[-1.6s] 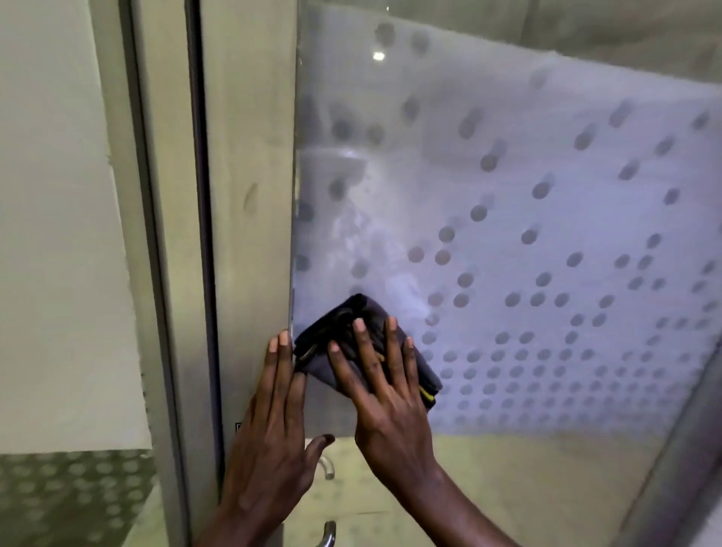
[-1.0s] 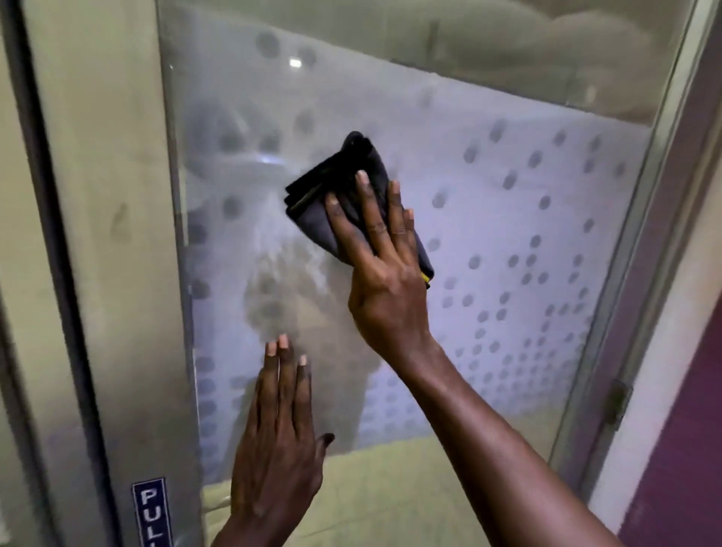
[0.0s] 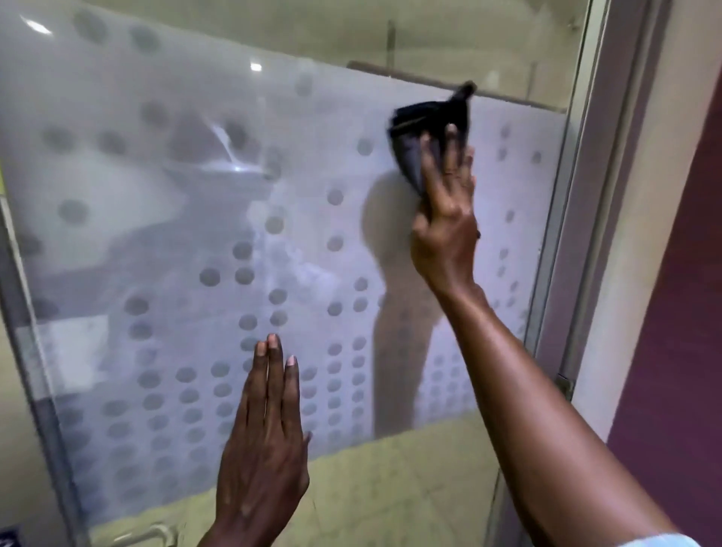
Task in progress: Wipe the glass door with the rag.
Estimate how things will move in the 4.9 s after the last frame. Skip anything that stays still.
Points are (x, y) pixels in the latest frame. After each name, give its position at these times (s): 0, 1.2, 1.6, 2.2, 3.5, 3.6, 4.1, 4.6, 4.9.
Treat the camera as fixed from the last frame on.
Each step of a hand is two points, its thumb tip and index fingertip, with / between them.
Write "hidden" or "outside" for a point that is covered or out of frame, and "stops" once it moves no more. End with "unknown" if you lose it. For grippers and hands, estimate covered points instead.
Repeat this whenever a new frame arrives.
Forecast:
dark gray rag: (431, 144) (536, 226) (528, 298) (375, 334) (311, 240) (272, 182) (175, 373) (354, 294) (277, 340)
left hand: (301, 442)/(278, 358) (369, 418)/(358, 342) (347, 430)/(330, 354) (306, 436)/(257, 380) (149, 448)/(54, 374) (143, 450)/(50, 376) (132, 450)/(37, 380) (191, 470)/(133, 381) (222, 465)/(167, 378)
right hand: (438, 218)/(437, 144) (523, 282)/(538, 226) (497, 337)/(527, 296) (406, 369)/(367, 323) (277, 314)/(308, 229) (250, 267)/(266, 175) (206, 406)/(142, 367) (358, 365)/(350, 292) (300, 400)/(265, 329)

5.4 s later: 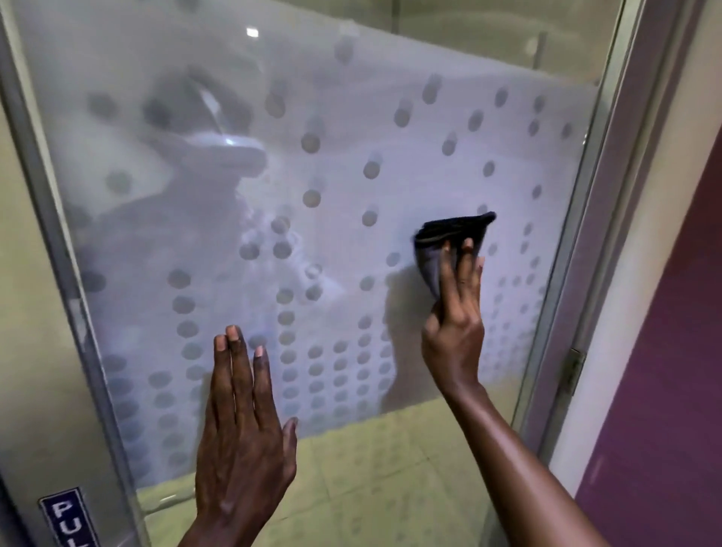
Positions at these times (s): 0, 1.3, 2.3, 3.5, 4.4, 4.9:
dark gray rag: (451, 250) (391, 290) (366, 134) (169, 223) (350, 296) (464, 251)
left hand: (289, 428)/(251, 348) (336, 400)/(297, 332) (229, 396)/(129, 324) (193, 431)/(84, 347) (306, 410)/(249, 332) (307, 413)/(250, 333)
right hand: (448, 319)/(452, 249) (419, 347)/(383, 281) (374, 222)/(363, 130) (225, 284)/(140, 209) (378, 339)/(345, 286) (436, 308)/(462, 253)

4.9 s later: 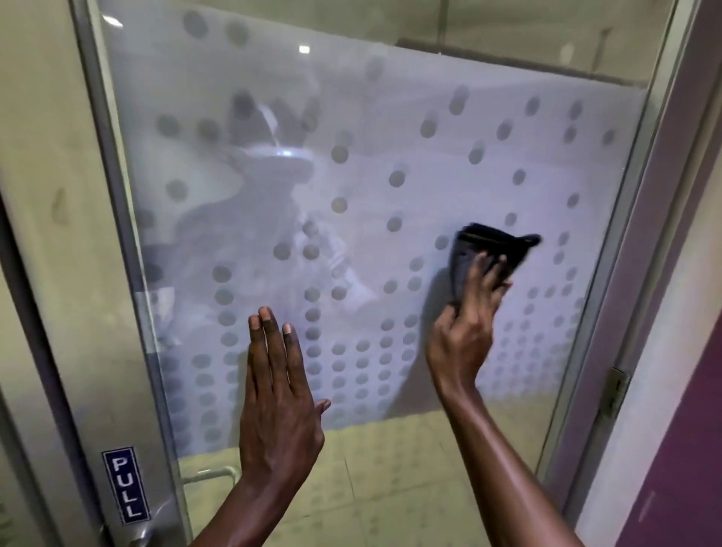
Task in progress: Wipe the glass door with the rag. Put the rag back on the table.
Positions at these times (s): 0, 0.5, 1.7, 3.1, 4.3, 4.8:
dark gray rag: (487, 258) (443, 214) (284, 341) outside hidden hidden
left hand: (328, 405)/(279, 326) (329, 410)/(280, 327) (242, 405)/(165, 329) outside unknown
right hand: (458, 314)/(486, 261) (450, 283)/(451, 208) (321, 364)/(257, 337) outside unknown

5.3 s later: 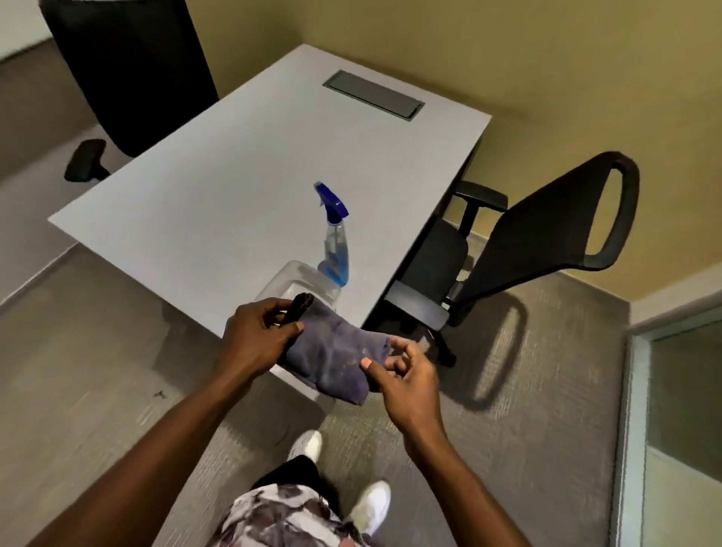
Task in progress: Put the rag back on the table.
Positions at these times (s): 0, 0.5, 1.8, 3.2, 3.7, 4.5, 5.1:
dark gray rag: (334, 351) (276, 321) (286, 322) stops
blue spray bottle: (335, 238) (335, 238) (335, 238) (333, 236) (301, 228) (296, 271) (293, 271)
left hand: (302, 321)/(296, 301) (246, 305)/(247, 283) (260, 299)/(260, 299) (240, 315)/(240, 315) (239, 313)/(241, 313) (236, 316)/(240, 314) (248, 321)/(239, 314)
right hand: (365, 360)/(379, 342) (297, 316)/(320, 303) (293, 328)/(307, 308) (327, 227)/(348, 223) (301, 226)/(325, 203) (293, 267)/(312, 252) (308, 291)/(333, 271)

